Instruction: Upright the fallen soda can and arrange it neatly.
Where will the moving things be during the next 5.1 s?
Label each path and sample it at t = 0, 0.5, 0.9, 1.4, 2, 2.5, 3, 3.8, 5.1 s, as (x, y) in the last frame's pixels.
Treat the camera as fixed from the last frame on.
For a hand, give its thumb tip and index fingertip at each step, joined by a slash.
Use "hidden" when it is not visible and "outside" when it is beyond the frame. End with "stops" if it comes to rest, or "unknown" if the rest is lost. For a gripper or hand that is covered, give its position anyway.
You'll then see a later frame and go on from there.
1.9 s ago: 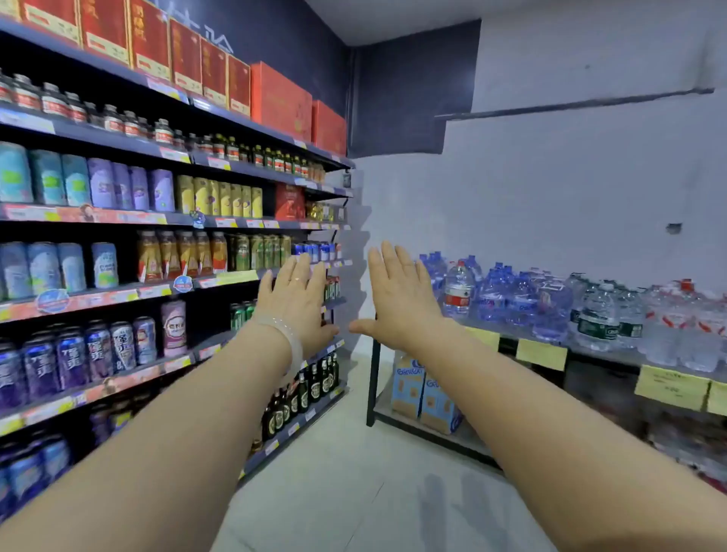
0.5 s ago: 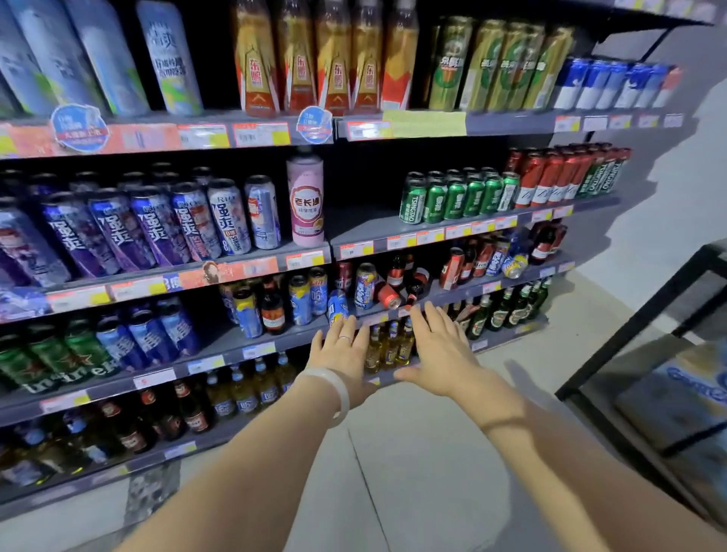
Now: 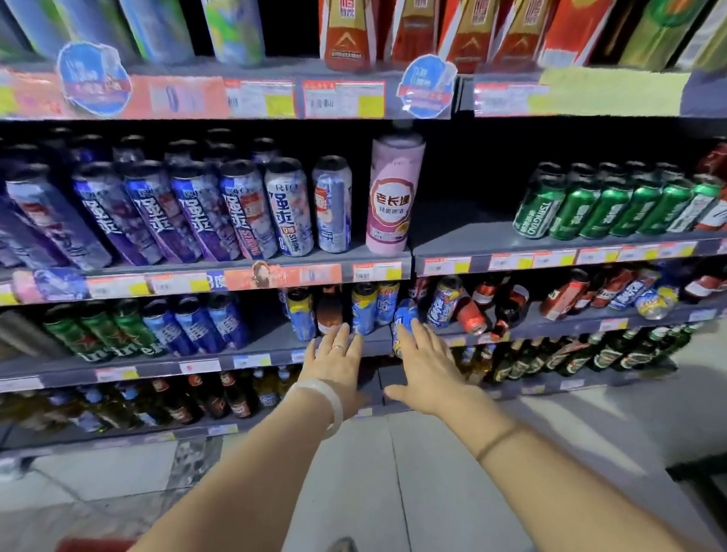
blue and yellow Harbin beer can: (406, 319) (406, 319) (406, 319) (406, 331) (416, 315) (414, 314) (417, 326) (455, 336) (455, 336)
red Budweiser can: (470, 316) (470, 316) (470, 316) (470, 316) (470, 316) (470, 316) (470, 316) (470, 319) (475, 301)
brown Budweiser bottle: (510, 307) (510, 307) (510, 307) (510, 307) (510, 307) (510, 307) (510, 307) (500, 314) (526, 298)
left hand: (371, 384)/(360, 323) (392, 352)/(383, 311) (425, 350)/(409, 312) (410, 358)/(398, 322) (426, 318)/(408, 301) (424, 305)/(405, 301) (418, 309)/(408, 288) (466, 335)/(485, 307) (495, 285)/(471, 272)
right hand: (382, 381)/(400, 315) (413, 342)/(425, 298) (436, 341)/(436, 302) (416, 343)/(406, 312) (409, 320)/(411, 298) (405, 313)/(416, 294) (412, 325)/(423, 300) (516, 318)/(496, 297) (523, 292)/(529, 278)

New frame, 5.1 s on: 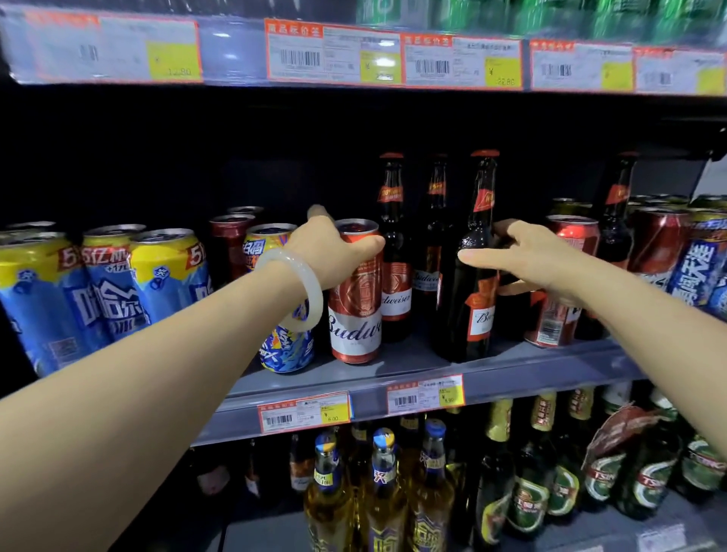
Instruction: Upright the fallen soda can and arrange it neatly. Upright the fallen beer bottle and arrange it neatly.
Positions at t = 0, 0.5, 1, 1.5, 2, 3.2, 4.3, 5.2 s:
brown Budweiser bottle: (474, 279) (474, 277) (474, 274) (577, 264) stops
left hand: (382, 232)/(333, 223) (385, 295)/(327, 206) (371, 331)/(327, 284) (520, 409)/(506, 328) (713, 340)/(692, 273) outside outside/(723, 207) outside
right hand: (455, 252)/(469, 234) (443, 310)/(480, 287) (443, 308)/(472, 289) (548, 348)/(569, 309) outside outside/(717, 275) outside outside

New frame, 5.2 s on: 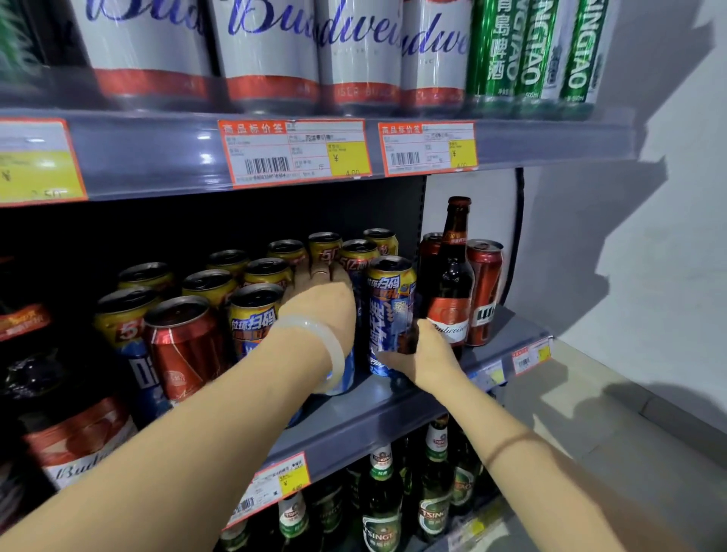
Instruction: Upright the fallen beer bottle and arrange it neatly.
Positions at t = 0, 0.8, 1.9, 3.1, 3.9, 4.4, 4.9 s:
brown Budweiser bottle: (449, 285) (447, 292) (456, 287) (177, 468) outside hidden hidden
brown Budweiser bottle: (61, 402) (61, 402) (61, 402) (61, 402) (94, 375) (83, 405) outside
left hand: (324, 316)/(330, 269) (406, 405)/(392, 350) (414, 404)/(385, 340) outside/(166, 438) outside unknown
right hand: (373, 353)/(403, 329) (434, 314)/(477, 284) (427, 323)/(465, 286) (244, 412)/(245, 393) (45, 474)/(131, 394) (32, 515)/(88, 413) outside

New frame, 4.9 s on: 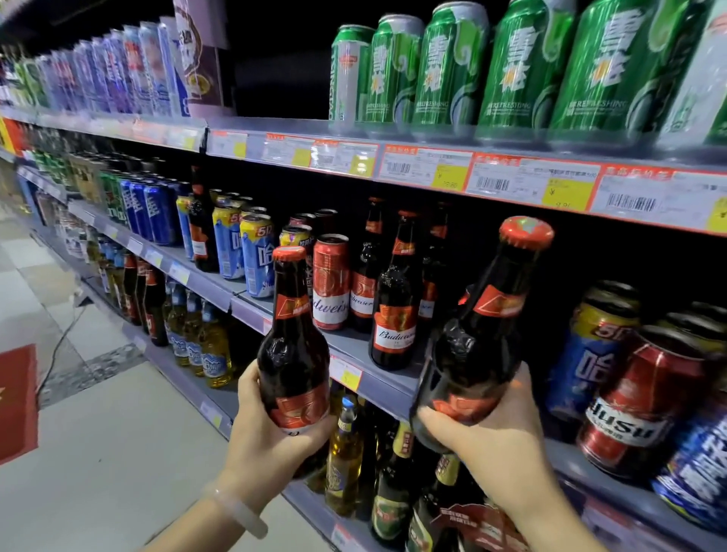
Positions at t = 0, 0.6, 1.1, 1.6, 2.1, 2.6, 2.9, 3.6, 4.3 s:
brown Budweiser bottle: (294, 359) (304, 313) (318, 303) (325, 299) (328, 285) (354, 279) (355, 281) (359, 283) (356, 287)
brown Budweiser bottle: (475, 347) (429, 314) (429, 318) (423, 315) (443, 318) (440, 315) (438, 316) (437, 312) (432, 307)
left hand: (344, 429)/(286, 353) (329, 370)/(297, 314) (340, 360)/(315, 307) (346, 356)/(322, 302) (350, 331)/(323, 280) (371, 319)/(349, 271) (372, 317)/(360, 278) (371, 316)/(352, 287) (442, 328)/(422, 271)
right hand: (418, 417)/(469, 350) (387, 361)/(431, 325) (387, 356)/(436, 330) (384, 346)/(436, 323) (401, 347)/(448, 331) (399, 344)/(446, 329) (395, 344)/(441, 329) (393, 343)/(438, 325) (399, 343)/(424, 323)

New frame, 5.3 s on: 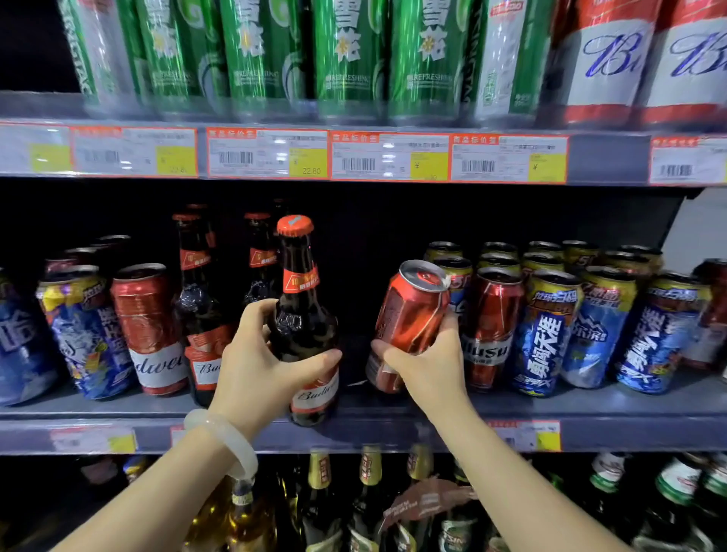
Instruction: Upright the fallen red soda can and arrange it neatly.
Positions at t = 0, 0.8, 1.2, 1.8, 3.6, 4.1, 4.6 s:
brown Budweiser bottle: (304, 332) (358, 317) (363, 324) stops
red Wusu beer can: (407, 326) (506, 360) (601, 377) (601, 355) hidden outside (686, 353)
red Wusu beer can: (491, 328) (491, 328) (492, 314) (484, 320) hidden (714, 345) (579, 369)
left hand: (337, 355)/(295, 304) (390, 312)/(325, 276) (529, 348)/(479, 323) (518, 345)/(478, 330) unknown
right hand: (371, 346)/(415, 304) (470, 387)/(505, 331) (559, 408)/(591, 350) (566, 378)/(597, 322) unknown

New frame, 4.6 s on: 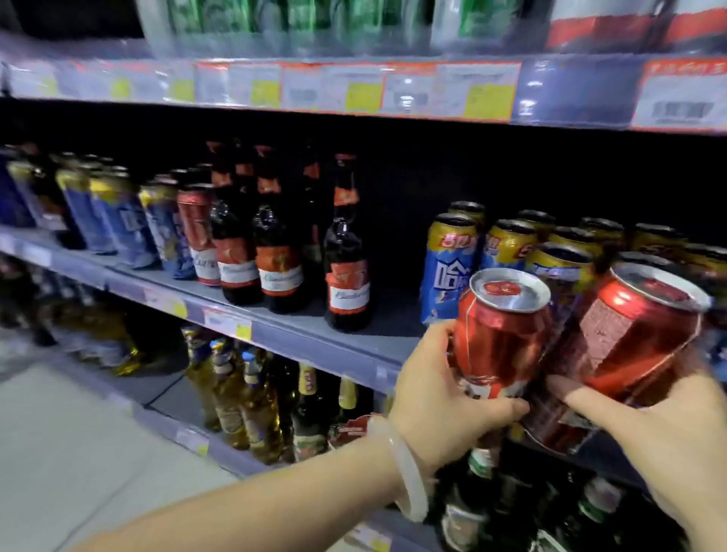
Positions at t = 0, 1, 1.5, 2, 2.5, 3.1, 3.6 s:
red Wusu beer can: (613, 353) (84, 263) (92, 246) (103, 248) (112, 247) stops
red Wusu beer can: (499, 347) (41, 241) (97, 217) (116, 232) (77, 226) (67, 240) (67, 240)
blue and yellow illustrated beer can: (168, 230) (168, 230) (168, 230) (168, 230) (168, 230) (158, 236) (70, 173)
left hand: (520, 403)/(482, 339) (41, 260)/(23, 233) (93, 230)/(76, 210) (110, 246)/(88, 221) (84, 202)/(64, 156) (129, 216)/(140, 195) (32, 145)/(16, 107)
right hand: (540, 384)/(582, 340) (53, 288)/(92, 249) (62, 260)/(115, 223) (76, 260)/(122, 229) (84, 257)/(132, 226) (87, 264)/(134, 228) (84, 258)/(138, 225)

